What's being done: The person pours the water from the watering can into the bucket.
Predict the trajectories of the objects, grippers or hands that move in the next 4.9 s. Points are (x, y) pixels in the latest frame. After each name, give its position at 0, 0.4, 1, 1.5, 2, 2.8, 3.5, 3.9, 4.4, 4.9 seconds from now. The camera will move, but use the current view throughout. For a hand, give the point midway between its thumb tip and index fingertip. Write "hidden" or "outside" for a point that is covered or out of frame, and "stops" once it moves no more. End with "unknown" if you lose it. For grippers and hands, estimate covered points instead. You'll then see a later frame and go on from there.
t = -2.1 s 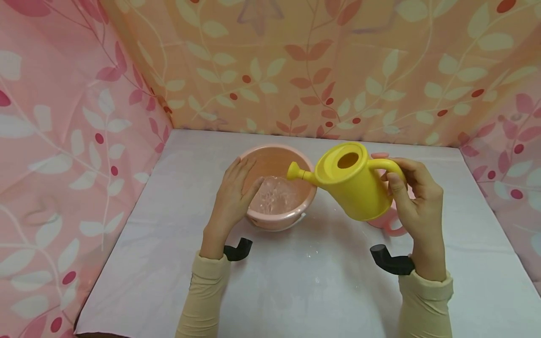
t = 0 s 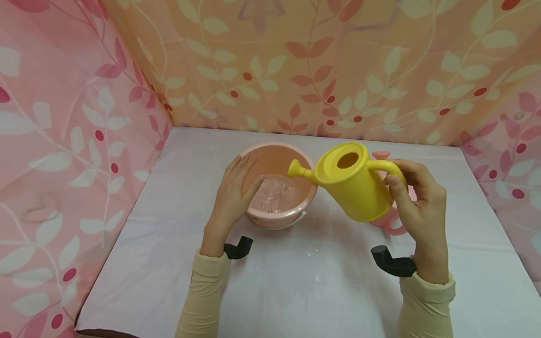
right hand: (389, 169) (390, 168) (395, 168) (398, 168) (400, 168) (401, 167) (398, 169) stops

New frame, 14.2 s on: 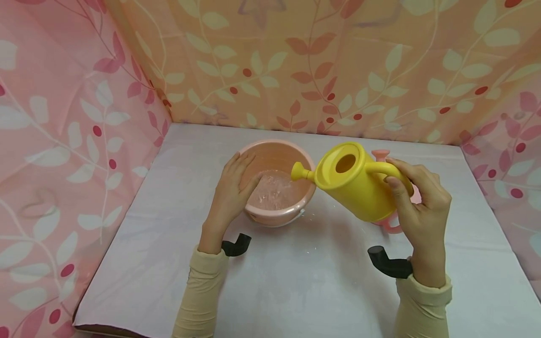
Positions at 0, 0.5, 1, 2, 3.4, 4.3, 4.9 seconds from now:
yellow watering can: (358, 183) (358, 183) (358, 184) (360, 178) (355, 171) stops
left hand: (257, 164) (255, 164) (255, 164) (258, 153) unknown
right hand: (391, 169) (391, 169) (391, 169) (387, 153) (373, 138) (370, 136) (368, 135)

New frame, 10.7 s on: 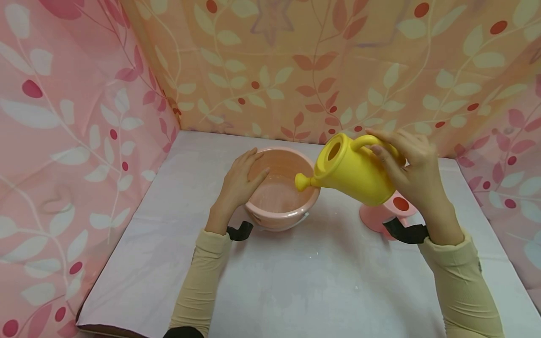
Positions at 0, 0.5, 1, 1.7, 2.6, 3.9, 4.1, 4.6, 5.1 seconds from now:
yellow watering can: (356, 172) (355, 172) (351, 172) (349, 174) (351, 175) (357, 184) (359, 186) (366, 188) (374, 185)
right hand: (369, 141) (368, 143) (365, 145) (366, 150) (369, 150) (378, 168) (381, 168) (388, 168) (399, 166)

